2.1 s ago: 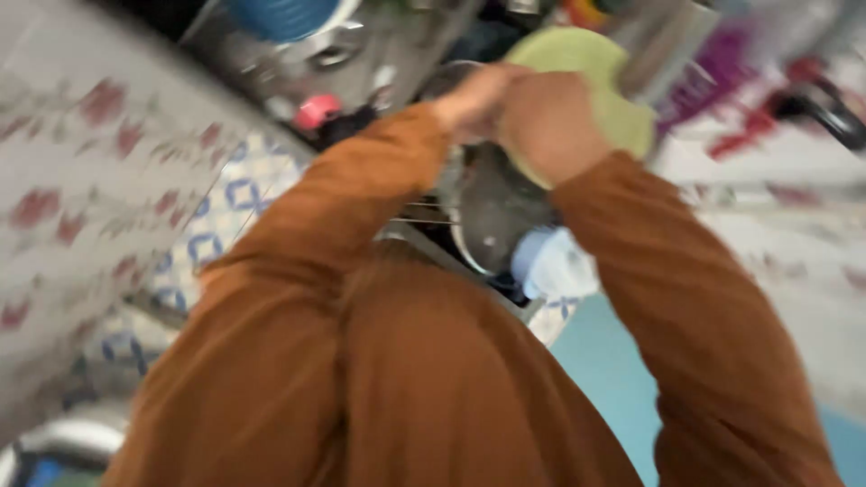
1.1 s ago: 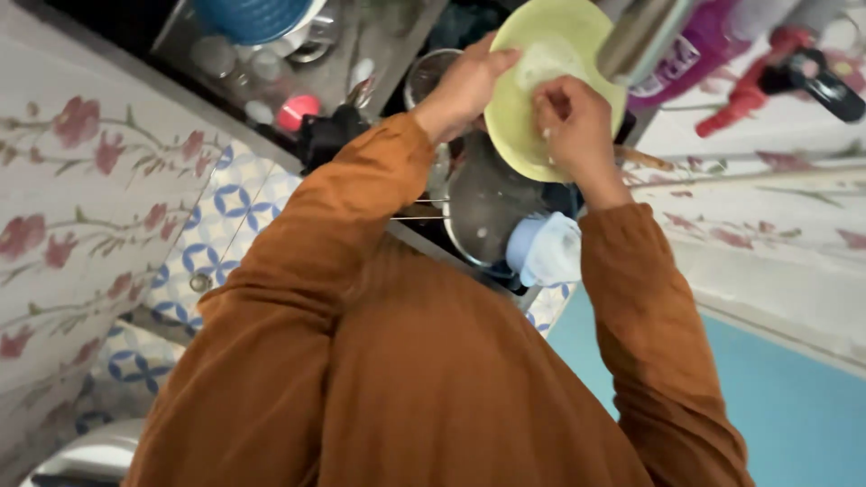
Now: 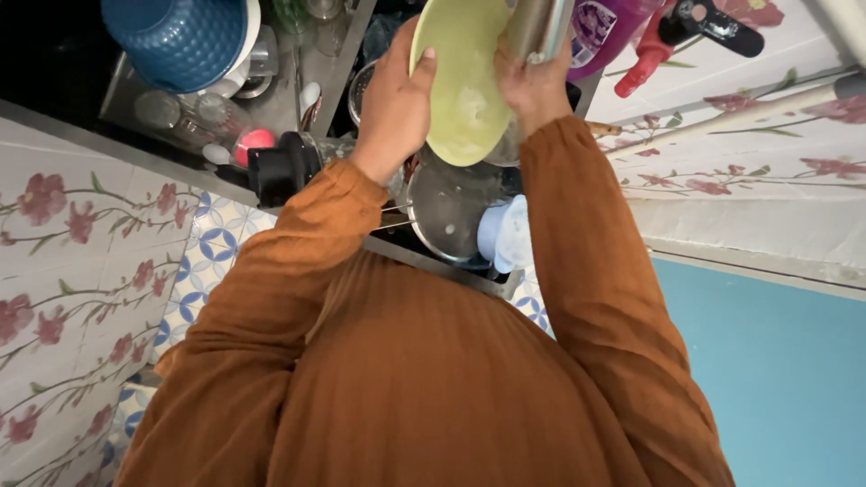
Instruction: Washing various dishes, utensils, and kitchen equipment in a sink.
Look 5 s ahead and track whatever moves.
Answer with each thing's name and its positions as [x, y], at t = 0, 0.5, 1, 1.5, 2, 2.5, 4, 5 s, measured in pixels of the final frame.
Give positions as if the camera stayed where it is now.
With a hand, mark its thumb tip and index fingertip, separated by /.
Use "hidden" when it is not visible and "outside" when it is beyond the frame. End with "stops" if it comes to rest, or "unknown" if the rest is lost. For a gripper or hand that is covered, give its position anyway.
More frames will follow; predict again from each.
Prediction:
light green bowl: [465, 78] [462, 70] [461, 73] [469, 76] [462, 70] [480, 84] [633, 177] [610, 162]
left hand: [426, 59]/[425, 18] [421, 55]/[416, 23] [416, 57]/[414, 29] [425, 57]/[422, 30] [416, 53]/[408, 28] [427, 50]/[432, 47] [541, 65]/[544, 60] [565, 80]/[578, 61]
right hand: [563, 8]/[527, 17] outside [506, 25]/[500, 21] [555, 11]/outside [511, 62]/[500, 40] [542, 92]/[539, 65] [670, 232]/[689, 191] [649, 220]/[666, 175]

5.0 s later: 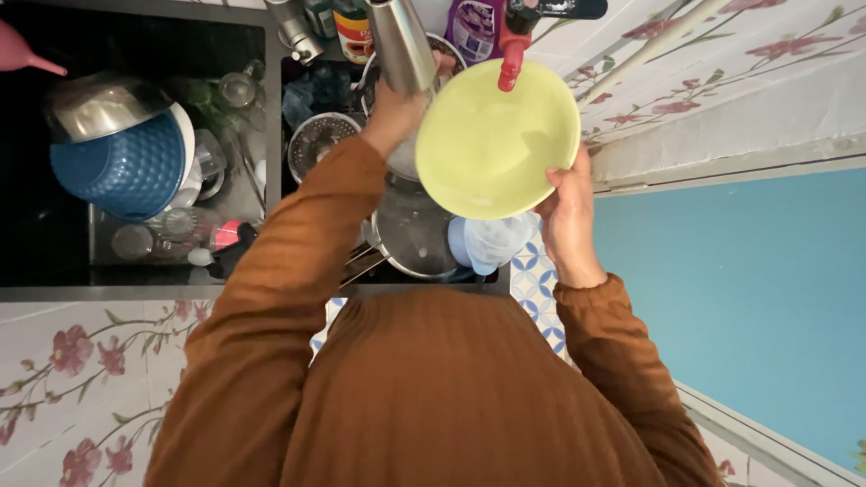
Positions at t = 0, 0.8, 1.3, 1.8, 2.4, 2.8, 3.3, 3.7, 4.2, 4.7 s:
light green bowl: [498, 139] [473, 116] [450, 108] [412, 98] [369, 116] [381, 118] [382, 134] [443, 156] [479, 154] [420, 142]
left hand: [438, 83]/[442, 63] [411, 113]/[413, 104] [402, 104]/[404, 96] [360, 107]/[362, 76] [330, 119]/[319, 86] [327, 101]/[325, 92] [311, 114]/[348, 137] [364, 108]/[401, 133] [391, 100]/[408, 110] [325, 132]/[338, 129]
right hand: [552, 177]/[555, 129] [520, 168]/[535, 111] [511, 148]/[510, 100] [483, 141]/[493, 99] [373, 92]/[384, 98] [357, 161]/[336, 134] [420, 183]/[414, 172] [451, 191]/[454, 180] [552, 161]/[541, 159] [487, 123]/[479, 135]

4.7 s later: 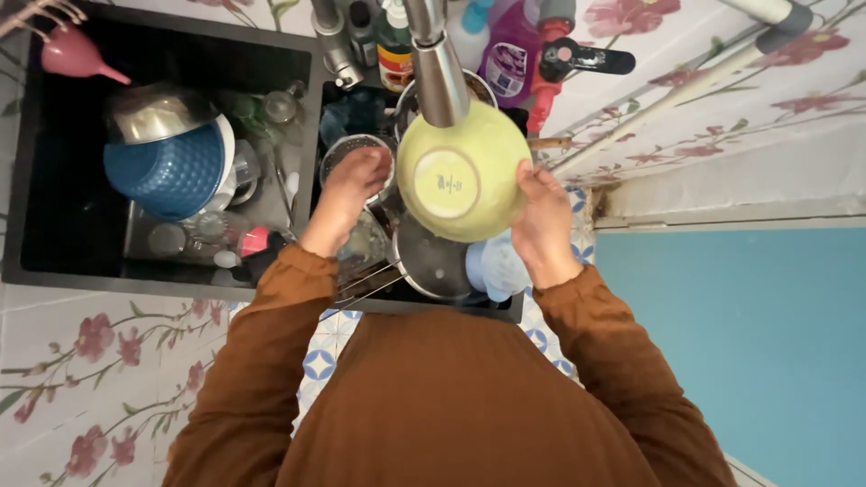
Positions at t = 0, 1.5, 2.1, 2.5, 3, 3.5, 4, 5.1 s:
light green bowl: [463, 170] [499, 130] [462, 157] [435, 166] [397, 164] [406, 134] [446, 117] [508, 141]
left hand: [374, 154]/[385, 151] [429, 118]/[434, 115] [411, 111]/[414, 116] [373, 137]/[379, 138] [328, 157]/[334, 157] [333, 139]/[346, 139] [374, 115]/[383, 115] [441, 117]/[447, 119]
right hand: [530, 159]/[521, 169] [570, 137]/[567, 133] [536, 144]/[531, 143] [493, 141]/[490, 133] [454, 136]/[455, 121] [474, 119]/[466, 102] [518, 118]/[518, 94] [580, 152]/[580, 136]

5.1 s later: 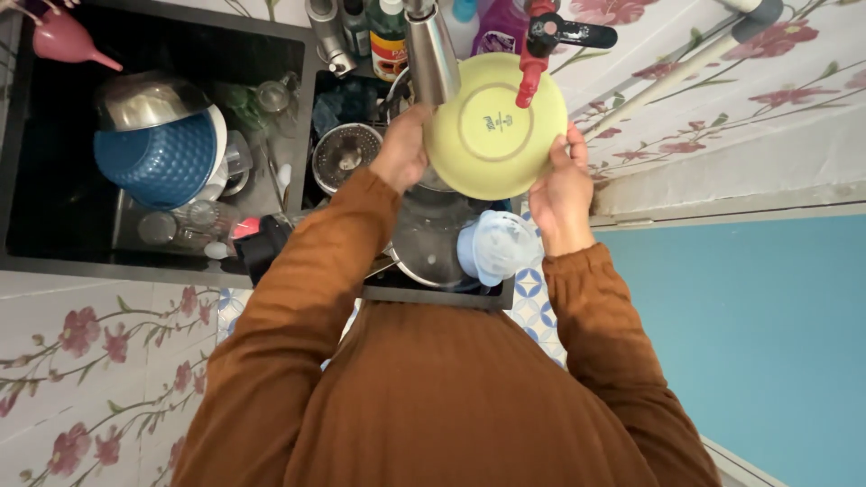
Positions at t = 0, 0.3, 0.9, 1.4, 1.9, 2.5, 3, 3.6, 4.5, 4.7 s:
light green bowl: [495, 127] [479, 151] [369, 146] [357, 158] [421, 178] [498, 141] [429, 150] [445, 170] [102, 180] [73, 188]
left hand: [429, 103]/[435, 105] [429, 99]/[435, 102] [293, 131]/[307, 138] [291, 168]/[307, 170] [408, 235]/[417, 225] [433, 122]/[435, 112] [387, 121]/[405, 114] [365, 133]/[421, 153] [59, 196]/[61, 201] [17, 196]/[38, 213]
right hand: [566, 137]/[567, 122] [553, 142]/[548, 128] [433, 107]/[431, 102] [429, 127]/[423, 128] [484, 140]/[462, 147] [558, 154]/[561, 112] [431, 149]/[445, 90] [467, 200]/[466, 188] [158, 126]/[160, 122] [116, 141]/[110, 140]

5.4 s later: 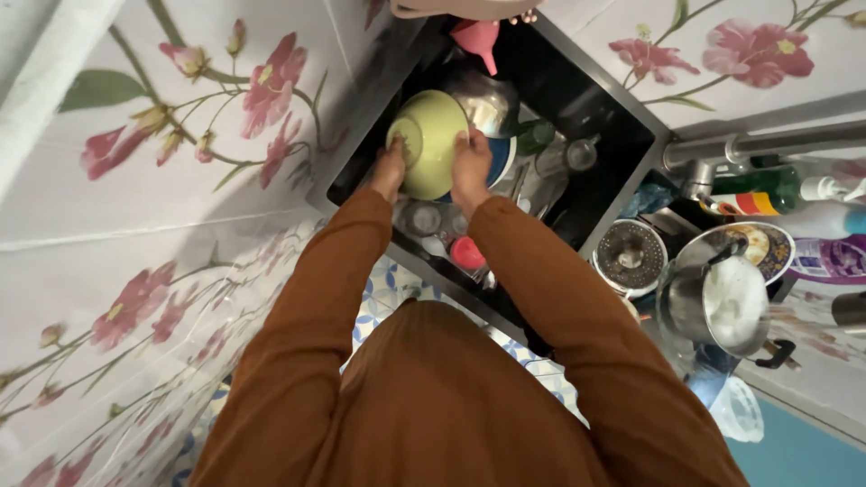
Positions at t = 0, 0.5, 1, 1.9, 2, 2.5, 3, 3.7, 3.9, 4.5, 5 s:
light green bowl: [429, 143] [413, 142] [440, 132] [440, 172] stops
clear plastic cup: [736, 409] [736, 409] [736, 409] [674, 418] [671, 413] [685, 420] [726, 366] [705, 333] [728, 328] [706, 304] [697, 323]
clear plastic cup: hidden hidden hidden hidden hidden hidden [861, 486] [736, 412] [715, 411] [719, 426] [721, 426]
left hand: [402, 133]/[398, 147] [398, 136]/[390, 149] [450, 167]/[434, 142] outside/[759, 471] outside/[761, 478] outside/[770, 469] outside/[764, 429] [759, 471]/[741, 383] [745, 475]/[719, 380] outside/[726, 385] outside/[737, 387]
right hand: [464, 131]/[460, 129] [438, 144]/[441, 138] [454, 178]/[481, 154] outside outside outside outside [834, 468]/[833, 470] [865, 469]/[850, 455] [827, 408]/[826, 408] [823, 424]/[815, 423]

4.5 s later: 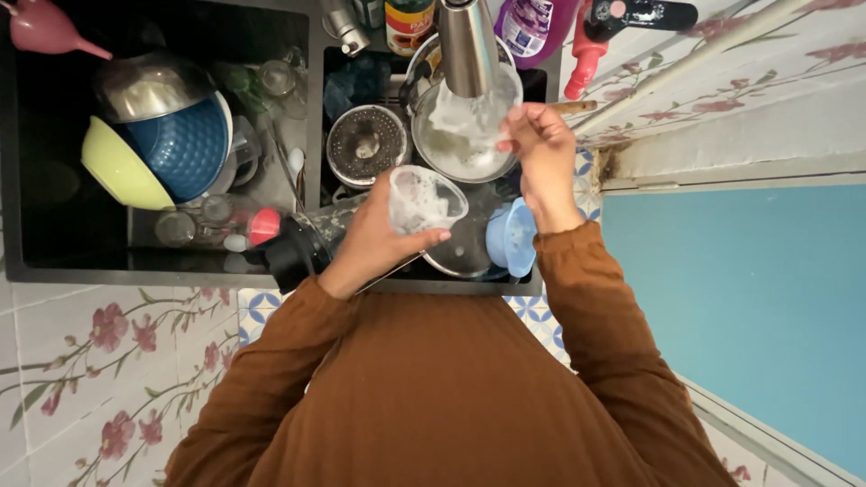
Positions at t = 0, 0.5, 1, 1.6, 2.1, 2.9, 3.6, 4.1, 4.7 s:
clear plastic cup: [480, 106] [489, 127] [472, 103] [475, 103] [470, 127] [481, 133] [486, 130] [499, 117] [480, 122]
clear plastic cup: [425, 202] [416, 201] [393, 194] [419, 208] [534, 261] [526, 246] [532, 242] stops
left hand: [453, 237]/[407, 163] [448, 234]/[401, 156] [407, 233]/[366, 151] [425, 250]/[403, 164] [516, 287]/[533, 248] [522, 272]/[543, 237] [449, 129]/[455, 112] [489, 134]/[470, 102] [463, 116]/[455, 85]
right hand: [514, 114]/[512, 116] [529, 131]/[524, 136] [478, 129]/[470, 125] [479, 132]/[472, 132] [500, 149]/[494, 145] [542, 158]/[535, 159] [544, 141]/[539, 132] [545, 116]/[543, 105] [508, 118]/[507, 88]

